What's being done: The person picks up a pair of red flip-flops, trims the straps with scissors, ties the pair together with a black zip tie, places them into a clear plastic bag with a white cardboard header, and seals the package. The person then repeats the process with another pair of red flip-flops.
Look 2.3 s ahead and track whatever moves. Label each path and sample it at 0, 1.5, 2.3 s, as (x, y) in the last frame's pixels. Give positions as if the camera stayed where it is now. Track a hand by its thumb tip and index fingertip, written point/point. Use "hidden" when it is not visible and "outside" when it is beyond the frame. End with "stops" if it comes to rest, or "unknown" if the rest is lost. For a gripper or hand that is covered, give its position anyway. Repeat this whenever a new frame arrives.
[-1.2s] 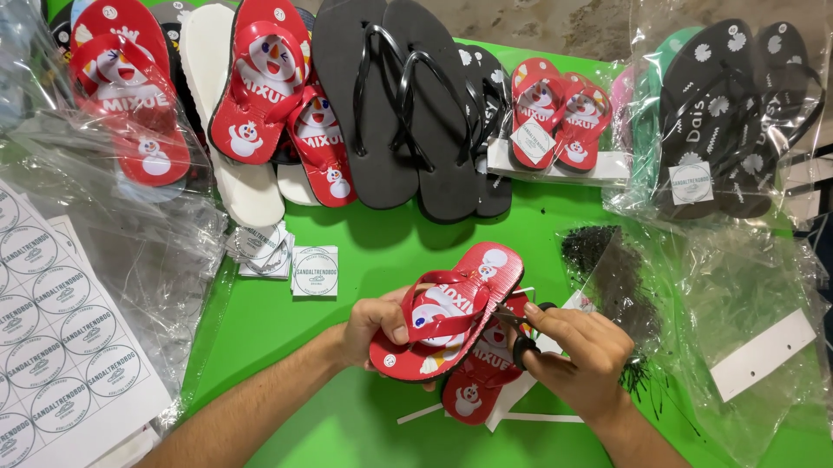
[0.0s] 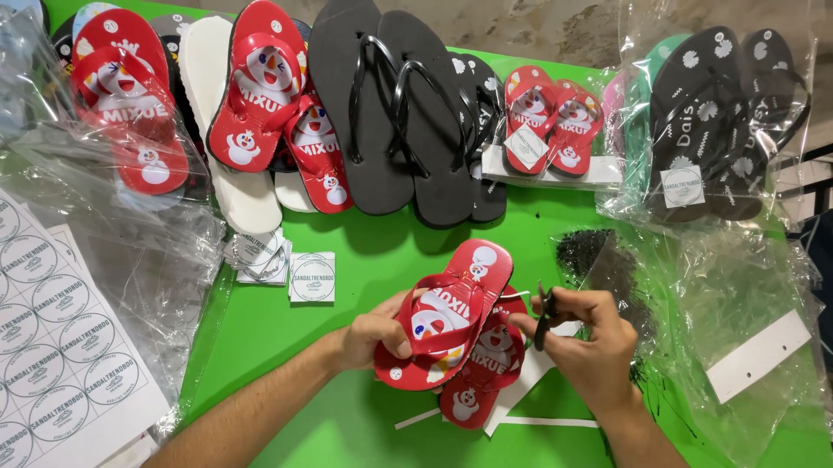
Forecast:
red Mixue flip-flop: (442, 316) (408, 281) (422, 331)
red Mixue flip-flop: (484, 364) (484, 364) (528, 337)
black-handled scissors: (544, 316) (544, 290) hidden
left hand: (402, 353)/(459, 313) (374, 249)/(393, 239) (423, 266)/(434, 258)
right hand: (514, 330)/(557, 296) (516, 318)/(512, 306) (561, 308)/(557, 301)

